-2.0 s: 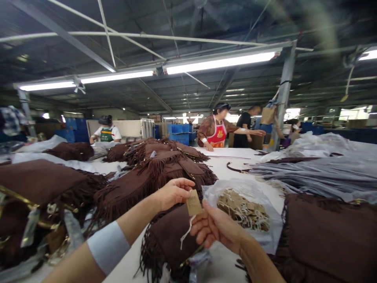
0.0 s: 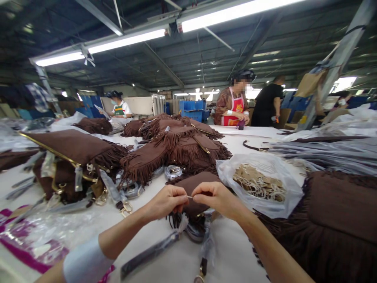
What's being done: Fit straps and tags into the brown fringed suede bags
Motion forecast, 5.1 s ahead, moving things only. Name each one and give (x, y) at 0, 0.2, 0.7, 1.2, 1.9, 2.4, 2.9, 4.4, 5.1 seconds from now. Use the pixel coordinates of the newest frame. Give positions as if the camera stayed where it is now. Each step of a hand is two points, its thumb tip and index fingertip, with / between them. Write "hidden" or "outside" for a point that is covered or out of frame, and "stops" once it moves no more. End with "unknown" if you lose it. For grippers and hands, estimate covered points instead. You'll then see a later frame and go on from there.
plastic-wrapped coiled strap: (196, 229) (196, 229) (193, 228) (188, 227) (183, 230) (181, 230) (181, 228) stops
left hand: (189, 200)/(187, 208) (189, 213)/(183, 219) (178, 225)/(177, 223) (179, 224)/(170, 224) (168, 231)/(176, 228) (170, 227)/(175, 219) (173, 220)/(176, 221) (167, 200)/(164, 207) (170, 200)/(168, 205)
right hand: (195, 198)/(194, 203) (196, 199)/(194, 205) (194, 208)/(194, 214) (189, 209)/(190, 216) (184, 212)/(186, 220) (183, 214)/(184, 221) (182, 211)/(184, 218) (185, 207)/(177, 203) (173, 208)/(174, 216)

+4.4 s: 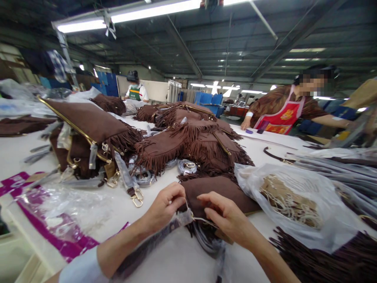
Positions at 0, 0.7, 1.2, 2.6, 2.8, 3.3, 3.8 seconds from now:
kraft paper tag with string: (223, 234) hidden hidden hidden hidden (202, 222) hidden
left hand: (186, 200)/(182, 207) (192, 202)/(188, 205) (195, 214)/(194, 217) (198, 208)/(194, 214) (197, 209)/(194, 211) (186, 197)/(185, 197) (200, 221)/(204, 210)
right hand: (205, 211)/(196, 204) (193, 210)/(193, 219) (195, 204)/(195, 209) (198, 204)/(195, 206) (199, 204)/(199, 207) (219, 222)/(220, 225) (202, 207)/(196, 201)

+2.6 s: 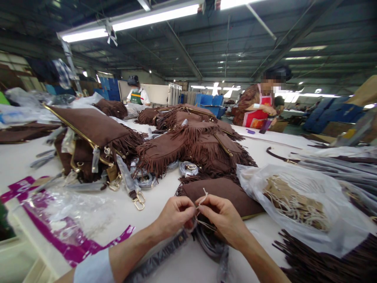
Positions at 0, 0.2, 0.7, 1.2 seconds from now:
left hand: (200, 210)/(195, 217) (198, 211)/(196, 213) (187, 199)/(187, 200) (201, 224)/(205, 212)
right hand: (199, 206)/(197, 209) (201, 207)/(201, 210) (221, 225)/(222, 228) (203, 209)/(197, 203)

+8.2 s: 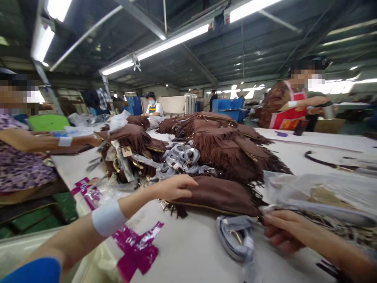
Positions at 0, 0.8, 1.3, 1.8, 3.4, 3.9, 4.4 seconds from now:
plastic-wrapped coiled strap: (234, 237) (234, 237) (234, 237) (234, 237) (234, 237) (231, 235) (229, 228)
brown suede fringe scrap: hidden hidden hidden hidden (216, 259) (278, 229) hidden
left hand: (187, 197)/(196, 191) (240, 228)/(237, 233) (132, 219)/(144, 195) (130, 226)/(139, 208) (194, 205)/(195, 214) (225, 228)/(230, 226) (240, 279)/outside

